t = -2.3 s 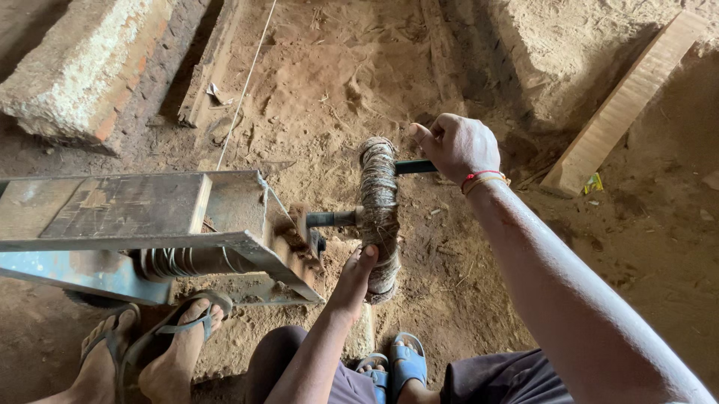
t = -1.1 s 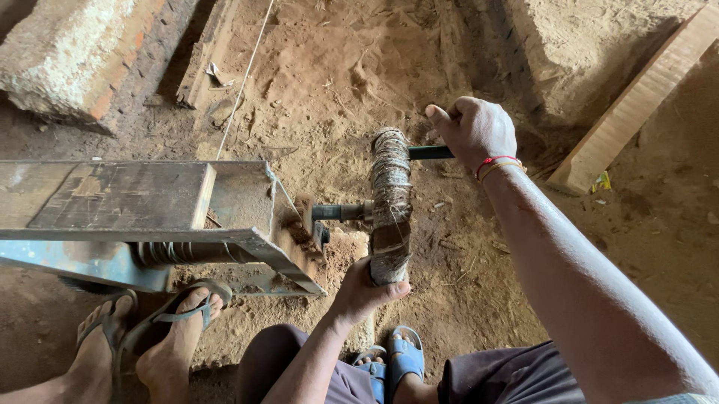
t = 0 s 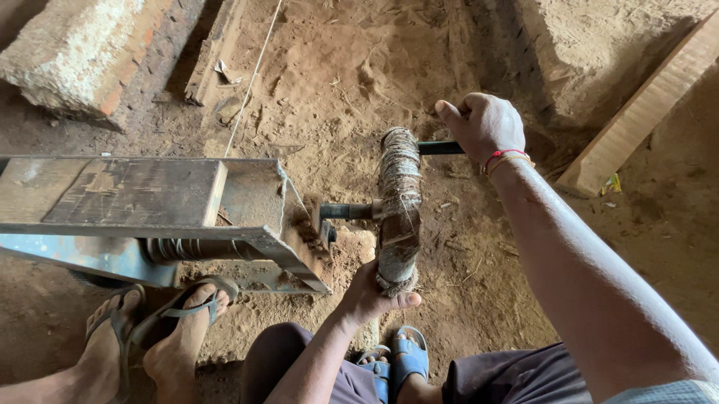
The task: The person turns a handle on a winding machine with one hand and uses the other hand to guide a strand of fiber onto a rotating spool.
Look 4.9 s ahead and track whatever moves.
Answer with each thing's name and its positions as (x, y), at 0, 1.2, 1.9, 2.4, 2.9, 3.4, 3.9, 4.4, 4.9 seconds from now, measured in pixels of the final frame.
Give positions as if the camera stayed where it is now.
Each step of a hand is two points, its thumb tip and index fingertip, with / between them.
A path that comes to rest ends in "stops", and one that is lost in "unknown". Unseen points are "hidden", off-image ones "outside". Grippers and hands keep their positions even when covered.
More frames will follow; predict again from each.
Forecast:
left hand: (418, 302)/(413, 278) (411, 300)/(412, 253) (424, 275)/(416, 256) (425, 267)/(416, 259) (426, 267)/(419, 247) (425, 286)/(418, 269) (426, 273)/(413, 241) (408, 286)/(398, 218) (400, 295)/(391, 223)
right hand: (438, 107)/(461, 123) (437, 99)/(461, 116) (440, 96)/(461, 113) (437, 96)/(460, 114) (438, 97)/(458, 115) (438, 96)/(458, 114) (439, 100)/(455, 116) (437, 101)/(456, 117) (442, 114)/(450, 134)

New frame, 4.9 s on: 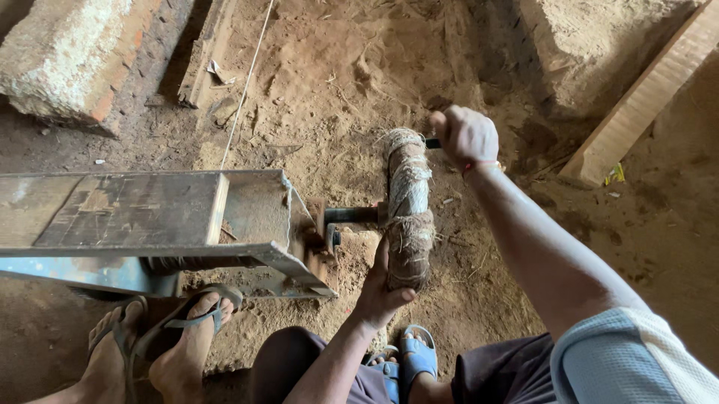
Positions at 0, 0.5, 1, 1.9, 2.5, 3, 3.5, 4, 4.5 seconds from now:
left hand: (407, 298)/(394, 223) (411, 288)/(401, 226) (404, 295)/(406, 239) (412, 289)/(414, 258) (412, 281)/(414, 246) (412, 280)/(411, 243) (409, 273)/(413, 245) (406, 271)/(407, 243) (411, 291)/(416, 266)
right hand: (441, 110)/(450, 130) (426, 152)/(434, 141) (427, 157)/(432, 148) (426, 158)/(430, 143) (426, 159)/(430, 146) (425, 159)/(429, 146) (427, 160)/(431, 148) (434, 166)/(428, 153) (432, 165)/(427, 154)

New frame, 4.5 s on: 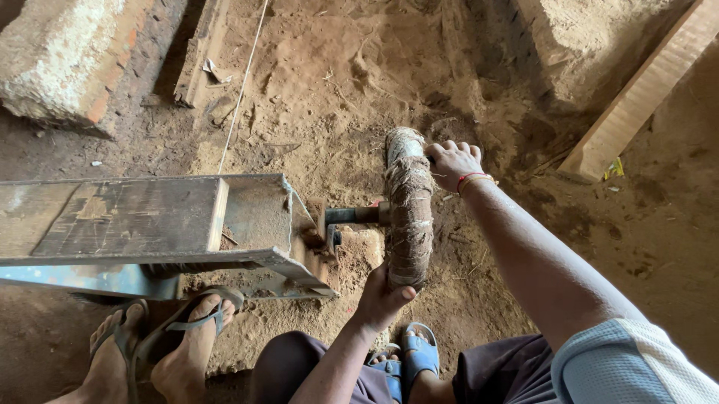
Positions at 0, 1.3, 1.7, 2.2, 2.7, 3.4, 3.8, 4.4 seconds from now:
left hand: (412, 292)/(417, 267) (407, 275)/(420, 262) (424, 297)/(418, 262) (427, 291)/(418, 271) stops
right hand: (431, 164)/(426, 154) (440, 180)/(430, 155) (440, 179)/(430, 156) (442, 179)/(431, 155) (446, 182)/(433, 156) (449, 187)/(441, 185) (447, 186)/(439, 176) (452, 188)/(444, 187)

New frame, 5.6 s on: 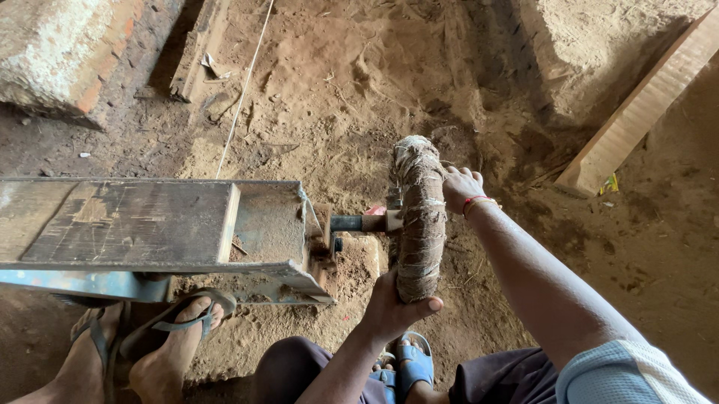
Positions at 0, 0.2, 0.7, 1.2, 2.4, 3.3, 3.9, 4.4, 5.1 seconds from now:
cloth-wrapped hand wheel with crank handle: (420, 220) (421, 220) (418, 219) (417, 220) (405, 219) (401, 224) stops
left hand: (440, 304)/(430, 280) (440, 303)/(431, 278) (440, 286)/(428, 285) (439, 265)/(435, 272) (432, 231)/(416, 178) (420, 223)/(399, 153) (417, 214)/(397, 145) (417, 201)/(398, 152) (410, 187)/(395, 145)
right hand: (456, 198)/(450, 196) (456, 199)/(449, 197) (435, 201)/(432, 185) (433, 215)/(430, 201) (428, 234)/(426, 209) (414, 254)/(422, 227) (414, 267)/(418, 239) (416, 276)/(420, 251) (418, 289)/(419, 259)

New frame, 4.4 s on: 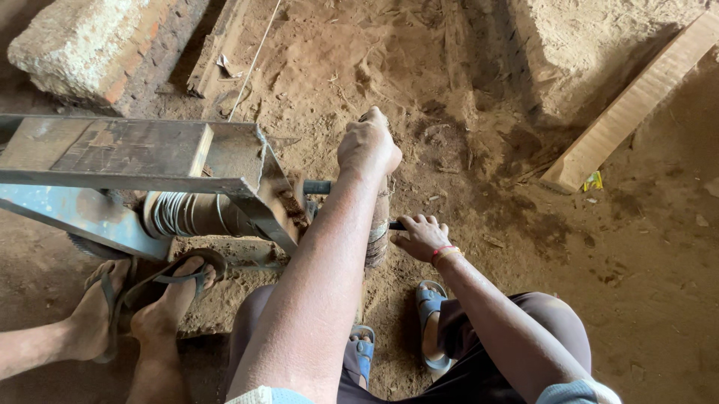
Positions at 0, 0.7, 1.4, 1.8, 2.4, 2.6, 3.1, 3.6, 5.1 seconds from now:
left hand: (381, 157)/(367, 116) (376, 145)/(367, 112) (379, 140)/(370, 118) (379, 136)/(374, 126) (380, 137)/(376, 129) (377, 136)/(371, 128) (380, 132)/(374, 126) (382, 132)/(371, 119) (386, 161)/(364, 116)
right hand: (392, 240)/(399, 220) (392, 250)/(397, 226) (392, 254)/(398, 231) (393, 256)/(398, 231) (392, 256)/(398, 228) (392, 257)/(398, 231) (393, 261)/(399, 236) (392, 245)/(407, 244) (388, 252)/(407, 254)

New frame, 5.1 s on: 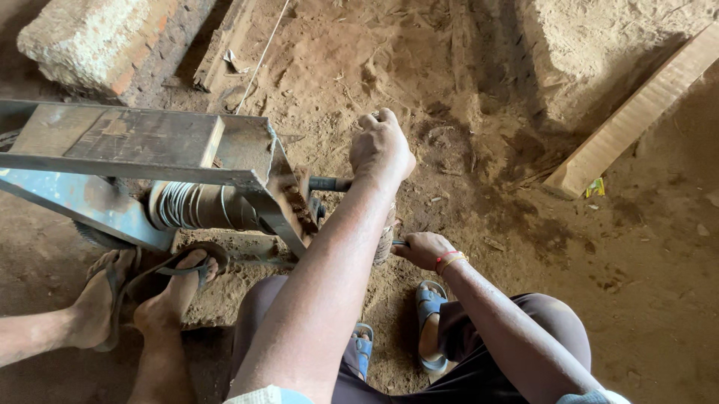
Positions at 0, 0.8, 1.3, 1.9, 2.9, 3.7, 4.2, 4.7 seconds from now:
left hand: (395, 158)/(375, 113) (394, 141)/(379, 112) (390, 135)/(377, 119) (391, 129)/(385, 123) (397, 115)/(388, 110) (390, 159)/(378, 107) (383, 151)/(374, 104) (393, 145)/(384, 103)
right hand: (392, 249)/(411, 252) (396, 256)/(413, 253) (397, 258)/(413, 253) (397, 260)/(415, 254) (402, 262)/(415, 255) (398, 261)/(413, 255) (404, 258)/(416, 246) (411, 267)/(423, 252)

